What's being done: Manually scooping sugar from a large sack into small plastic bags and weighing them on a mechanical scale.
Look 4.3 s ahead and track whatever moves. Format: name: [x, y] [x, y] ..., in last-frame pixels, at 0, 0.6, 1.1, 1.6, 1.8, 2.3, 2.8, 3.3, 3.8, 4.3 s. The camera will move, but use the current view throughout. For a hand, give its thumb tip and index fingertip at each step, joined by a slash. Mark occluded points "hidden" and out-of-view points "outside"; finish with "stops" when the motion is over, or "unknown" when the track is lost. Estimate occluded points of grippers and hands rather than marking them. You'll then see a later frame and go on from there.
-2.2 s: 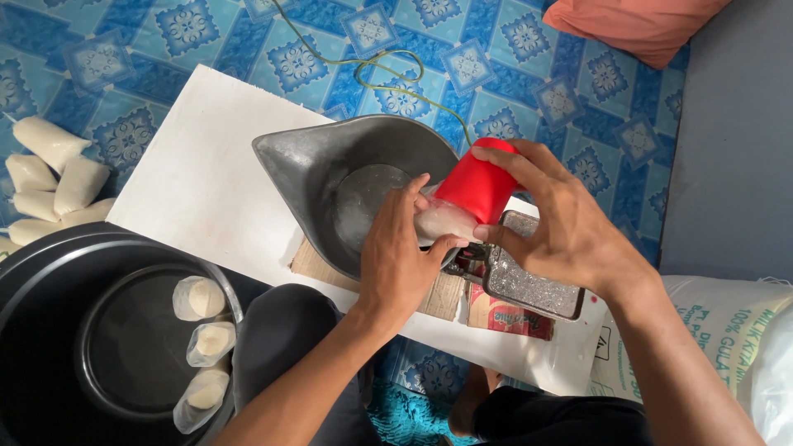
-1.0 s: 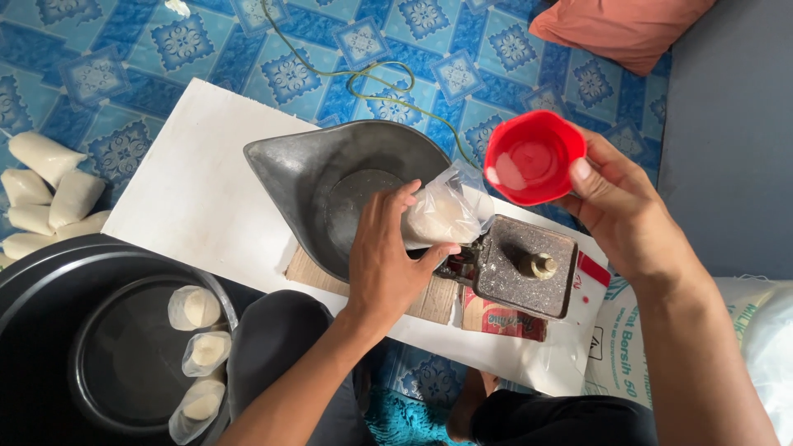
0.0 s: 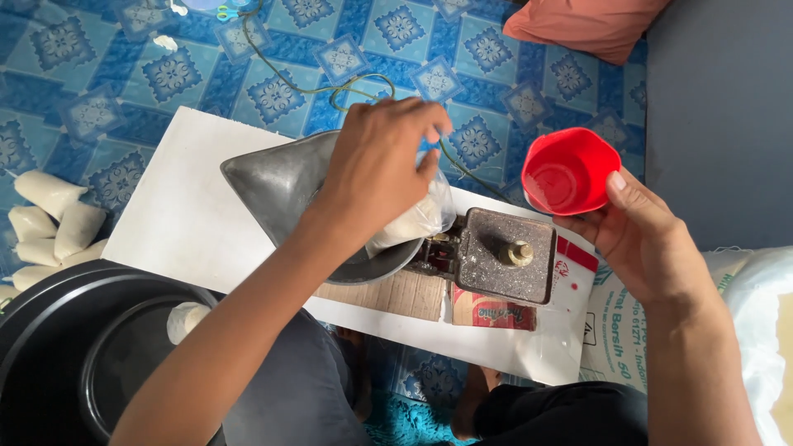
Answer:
red plastic cup: [571, 172] [564, 182] [560, 183] [564, 186] [571, 187] [562, 191] stops
small clear plastic bag of sugar: [416, 218] [436, 205] [441, 203] [414, 207] stops
left hand: [433, 154]/[446, 138] [449, 224]/[428, 230] [451, 222]/[427, 229] [445, 208]/[436, 215] [372, 194]/[383, 203] [275, 146]/[227, 138] [271, 146]/[229, 142] [270, 144]/[228, 141] [269, 144]/[222, 142] [269, 145]/[221, 139]
right hand: [610, 179]/[568, 149] [602, 188]/[560, 160] [596, 189]/[558, 164] [601, 192]/[556, 162] [612, 193]/[560, 158] [597, 199]/[557, 166] stops

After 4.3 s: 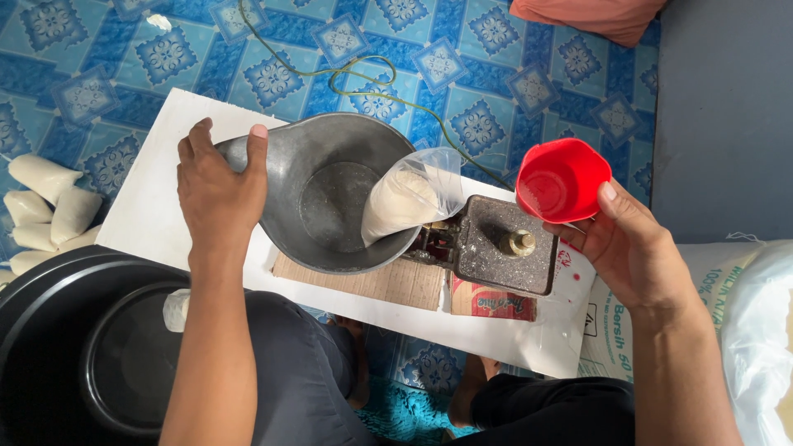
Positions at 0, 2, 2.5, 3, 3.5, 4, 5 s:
red plastic cup: [564, 181] outside outside outside [576, 169] [449, 150] [424, 177]
right hand: [602, 187]/[560, 154] outside outside outside [593, 195]/[606, 118] [453, 211]/[459, 121] [422, 202]/[441, 136]

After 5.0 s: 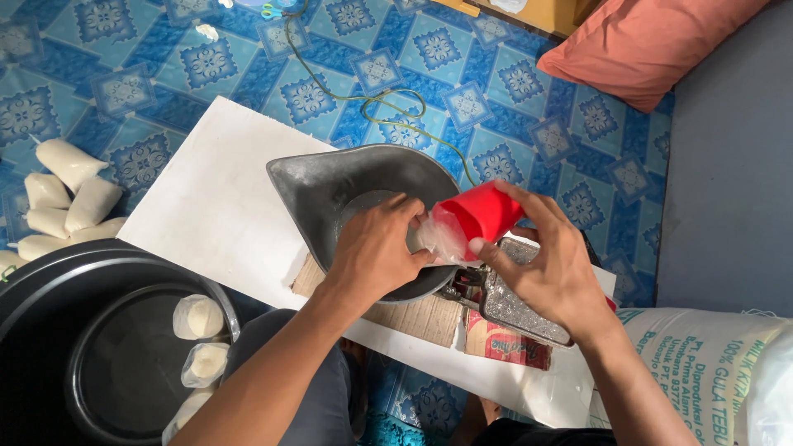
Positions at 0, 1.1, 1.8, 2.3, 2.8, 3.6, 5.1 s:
red plastic cup: [477, 218] [540, 194] [617, 199] [626, 203] stops
small clear plastic bag of sugar: [440, 237] [459, 230] [449, 236] [489, 229] [480, 230] [452, 231] [452, 231]
left hand: [438, 260]/[420, 225] [457, 224]/[446, 198] [489, 187]/[508, 173] [496, 273]/[478, 260] [521, 257]/[500, 264] [371, 192]/[336, 151] [532, 409]/[518, 403]
right hand: [475, 242]/[497, 181] [576, 204]/[550, 176] [664, 209]/[618, 184] [675, 216]/[629, 192] [674, 218]/[631, 196] [669, 220]/[625, 197] [671, 221]/[625, 198]

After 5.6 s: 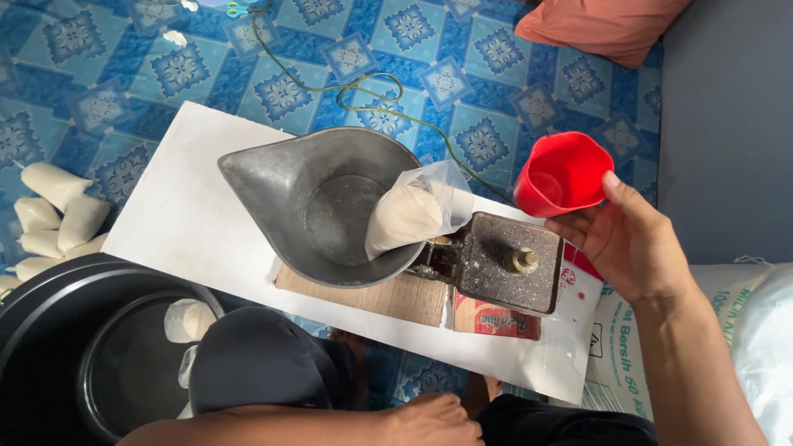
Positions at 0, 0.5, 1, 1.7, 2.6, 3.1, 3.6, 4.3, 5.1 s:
red plastic cup: [564, 173] [556, 177] [555, 176] [555, 177] [561, 149] [538, 144] [490, 145] [469, 149] [483, 144]
left hand: outside outside/[473, 440] outside/[469, 436] outside/[470, 433] outside/[475, 435] outside/[481, 432] outside/[481, 432] stops
right hand: [607, 178]/[566, 164] [599, 180]/[559, 163] [597, 182]/[559, 164] [597, 181]/[559, 161] [594, 167]/[578, 122] [568, 166]/[578, 104] [484, 198]/[527, 107] [454, 212]/[498, 119] [482, 186]/[530, 105]

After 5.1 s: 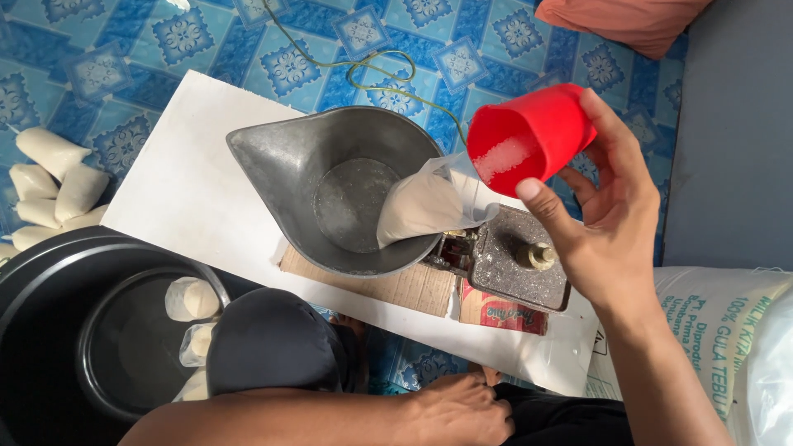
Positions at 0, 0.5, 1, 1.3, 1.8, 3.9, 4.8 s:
red plastic cup: [529, 139] [532, 143] [515, 146] [511, 148] [512, 143] hidden outside
left hand: outside/[484, 434] outside/[485, 435] outside/[484, 433] [498, 432]/[481, 427] [501, 440]/[481, 431] [491, 422]/[482, 419] [442, 382]/[434, 373]
right hand: [525, 184]/[587, 97] [535, 185]/[589, 100] [493, 214]/[554, 115] [487, 216]/[546, 122] [489, 212]/[551, 116] unknown

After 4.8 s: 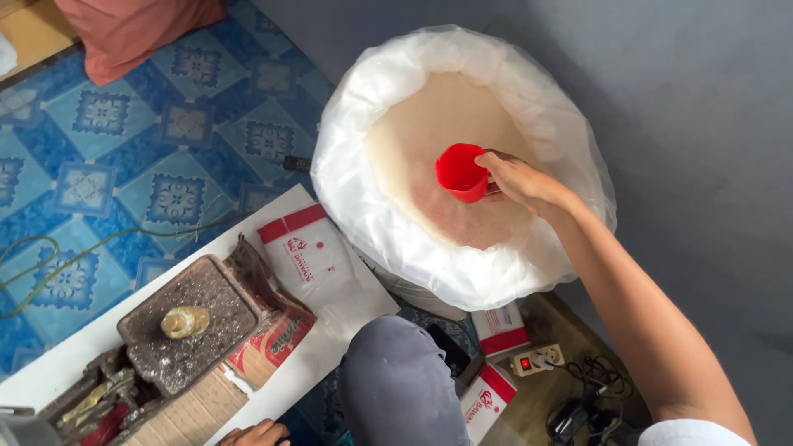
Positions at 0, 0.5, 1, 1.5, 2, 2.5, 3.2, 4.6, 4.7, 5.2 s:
red plastic cup: [465, 172] [464, 165] [411, 165] [287, 208] [465, 166] [462, 142] hidden hidden hidden hidden
right hand: [481, 159]/[460, 166] [476, 147]/[465, 158] [443, 137]/[413, 143] [302, 166]/[287, 182] [473, 155]/[472, 153] [466, 177]/[457, 130] [321, 171]/[315, 125] outside outside outside

